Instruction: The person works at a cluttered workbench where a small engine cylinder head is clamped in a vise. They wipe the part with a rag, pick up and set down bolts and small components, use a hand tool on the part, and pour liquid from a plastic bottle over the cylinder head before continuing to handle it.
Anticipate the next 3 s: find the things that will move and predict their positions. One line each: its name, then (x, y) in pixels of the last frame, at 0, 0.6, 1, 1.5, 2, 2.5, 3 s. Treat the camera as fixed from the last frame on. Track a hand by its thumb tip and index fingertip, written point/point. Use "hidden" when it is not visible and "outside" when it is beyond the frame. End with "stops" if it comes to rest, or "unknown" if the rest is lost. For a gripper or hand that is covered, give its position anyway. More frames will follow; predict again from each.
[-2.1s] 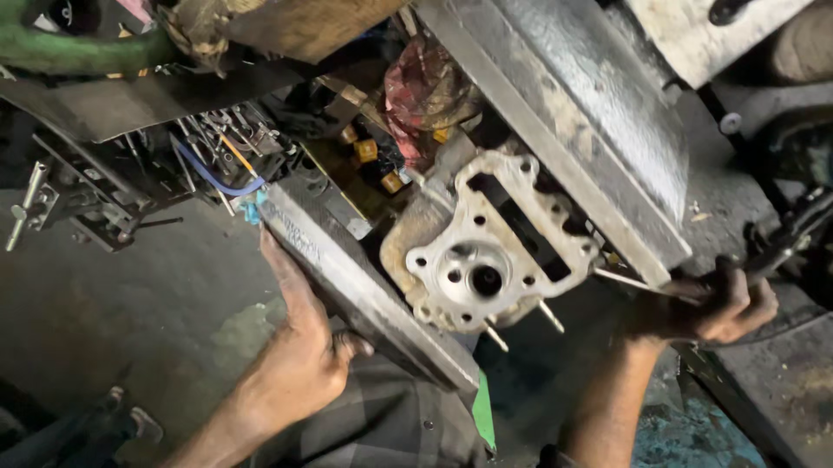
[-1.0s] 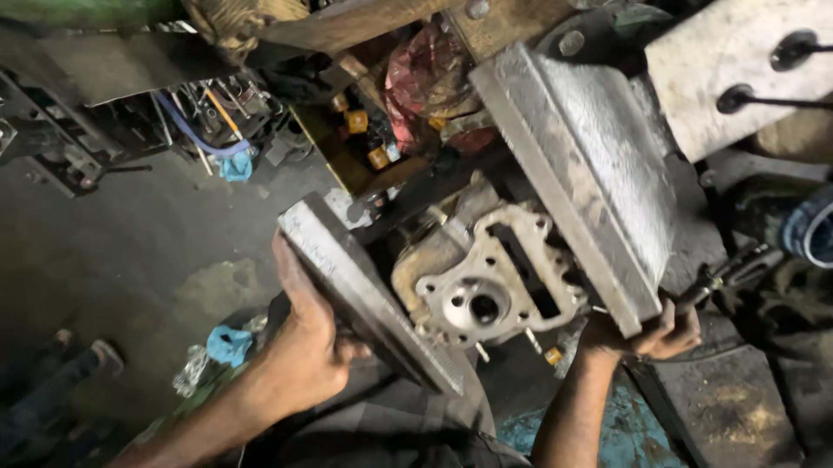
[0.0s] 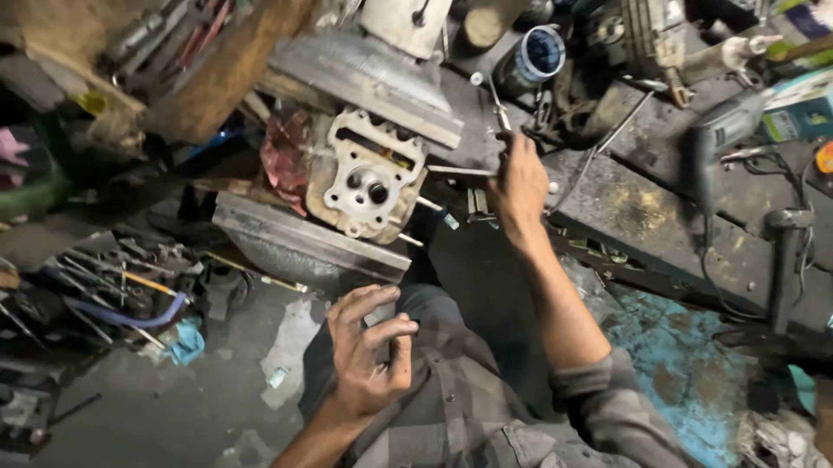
dirty olive-grey rag: (544, 124) (571, 104) (642, 211) (483, 282) (537, 257) (375, 171) (382, 143)
steel T-handle valve seat cutter: (502, 124) (487, 98) stops
left hand: (401, 324)/(406, 320) (365, 314)/(353, 315) (494, 319)/(473, 274) (421, 299)/(421, 288) (443, 332)/(434, 325) (427, 357)/(426, 345) (379, 345)/(388, 336)
right hand: (503, 177)/(509, 142) (579, 144)/(598, 104) (646, 247)/(661, 216) (537, 299)/(503, 244) (521, 274)/(506, 249) (401, 199)/(383, 178) (431, 190)/(400, 176)

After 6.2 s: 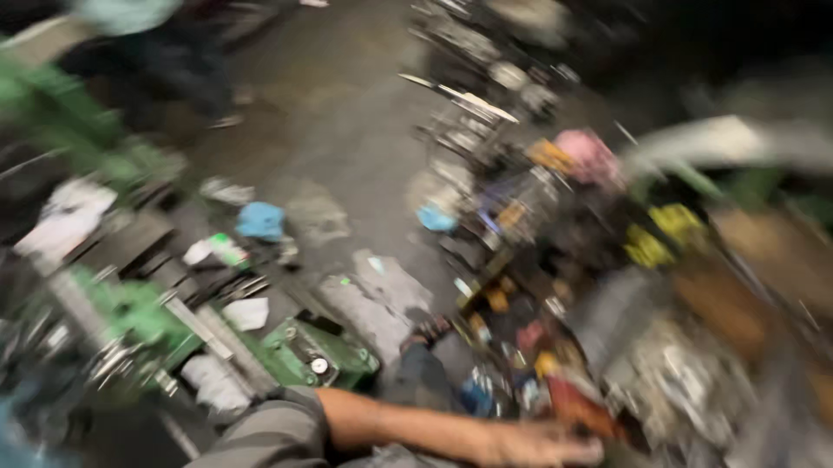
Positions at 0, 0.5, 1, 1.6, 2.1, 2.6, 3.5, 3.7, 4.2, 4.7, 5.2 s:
dirty olive-grey rag: hidden outside outside (455, 466) (477, 400) hidden hidden hidden hidden hidden hidden
steel T-handle valve seat cutter: outside outside outside (440, 413) (441, 371) (446, 305) (429, 335) (430, 352) (378, 378) (427, 339) (432, 371)
left hand: (590, 441)/(590, 448) outside outside (422, 408)/(429, 397) (443, 372)/(443, 366) (433, 338)/(462, 333) (420, 369)/(440, 366) (436, 349)/(449, 346) (395, 371)/(408, 354) (443, 311)/(443, 317) (444, 385)/(442, 375)
right hand: (590, 447)/(610, 423) outside outside outside/(468, 467) (463, 398)/(473, 391) (460, 346)/(471, 335) (445, 339)/(450, 322) (440, 339)/(445, 322) (443, 348)/(447, 330) (448, 360)/(453, 340) (462, 370)/(462, 342)

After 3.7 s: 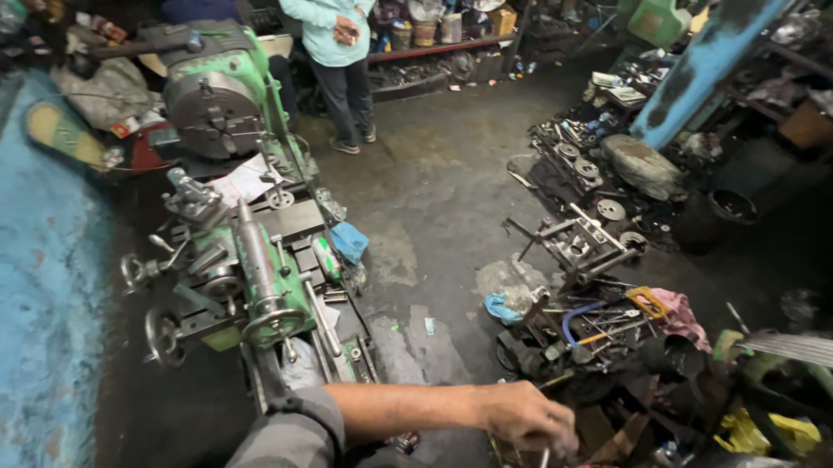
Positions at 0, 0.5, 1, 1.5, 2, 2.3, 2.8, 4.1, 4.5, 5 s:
steel T-handle valve seat cutter: (547, 450) (518, 453) (532, 433) (506, 467) (526, 395) outside outside outside outside outside
left hand: (550, 449)/(562, 452) (528, 454)/(547, 443) (557, 414)/(547, 419) outside (503, 388)/(497, 396) (520, 466)/outside outside/(528, 464) outside outside outside
right hand: (509, 437)/(518, 422) (510, 447)/(518, 430) (513, 463)/(522, 444) outside/(532, 451) outside outside outside outside outside outside

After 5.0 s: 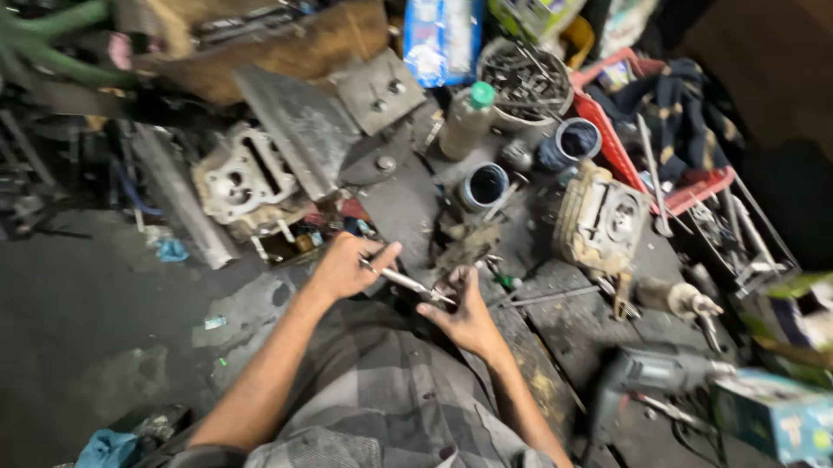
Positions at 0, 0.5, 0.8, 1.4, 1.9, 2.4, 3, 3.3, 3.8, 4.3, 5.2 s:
steel T-handle valve seat cutter: (404, 279) (390, 240) (420, 203) (437, 196) stops
steel engine valve: (379, 101) (379, 101) (379, 101) (379, 101) (385, 99) (314, 190) (266, 185) (255, 184) (238, 186) (252, 187) hidden
left hand: (398, 250)/(393, 264) (371, 220)/(378, 231) (402, 234)/(411, 197) (401, 274)/(409, 255) (290, 338)/(302, 328) (155, 201)/(168, 194) (250, 152)/(274, 134) (282, 166)/(287, 146) (274, 168)/(285, 137) (268, 162)/(279, 136) (263, 165)/(276, 154)
right hand: (429, 305)/(452, 280) (497, 297)/(495, 295) (641, 291)/(642, 290) (613, 206)/(610, 193) (370, 100)/(376, 79) (305, 205)/(338, 159) (265, 191)/(268, 207) (254, 188)/(253, 197) (224, 211)/(228, 202) (234, 209)/(245, 190) (197, 179)/(217, 150)

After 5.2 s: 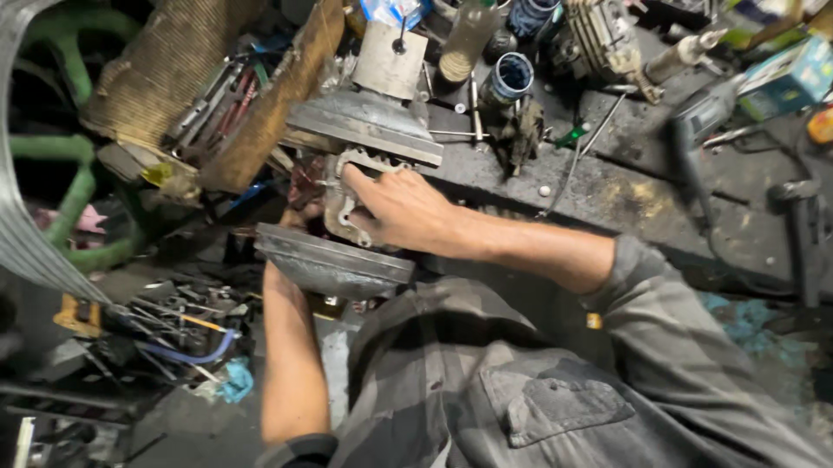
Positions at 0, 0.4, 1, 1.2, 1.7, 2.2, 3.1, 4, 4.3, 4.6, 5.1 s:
dirty olive-grey rag: (521, 134) (521, 134) (521, 134) (523, 134) (550, 155) (615, 139) (592, 222) (581, 168) stops
steel T-handle valve seat cutter: (475, 114) (475, 114) (475, 114) (475, 114) (475, 114) (475, 114) (461, 142) (471, 119) (474, 111) stops
left hand: (316, 208)/(313, 195) (306, 194)/(305, 185) (271, 307)/(265, 287) (392, 292)/(397, 273) (463, 204)/(466, 187) (494, 234)/(472, 211) (460, 160)/(452, 173) (458, 329)/(447, 326) (495, 344)/(477, 351) (519, 336)/(487, 358) (528, 351)/(494, 380)
right hand: (344, 218)/(345, 180) (638, 76)/(611, 65) (540, 127)/(545, 129) (526, 117)/(539, 118) (617, 151)/(616, 151) (653, 143)/(651, 139) (625, 253)/(626, 251) (632, 156)/(646, 125) (556, 240)/(546, 239) (475, 284)/(460, 288) (439, 234)/(427, 231)

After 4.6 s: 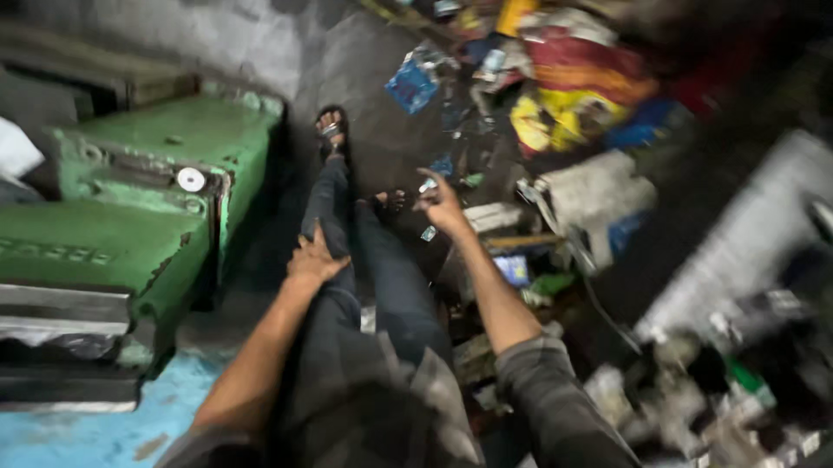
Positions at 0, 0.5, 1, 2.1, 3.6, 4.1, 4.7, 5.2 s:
dirty olive-grey rag: (679, 370) (679, 370) (679, 370) (679, 370) outside (647, 398) (429, 434) outside
thin steel crossbar rod: hidden hidden hidden (745, 212) (794, 270) stops
steel engine valve: hidden hidden hidden hidden outside outside outside (506, 455)
left hand: (352, 259)/(313, 213) (329, 268)/(280, 222) (345, 295)/(301, 252) (671, 189)/(705, 174) outside (625, 400)/(614, 355) (460, 365)/(488, 341) outside
right hand: (421, 200)/(414, 177) (451, 149)/(455, 132) (449, 155)/(456, 142) (529, 361)/(540, 355) outside outside outside outside

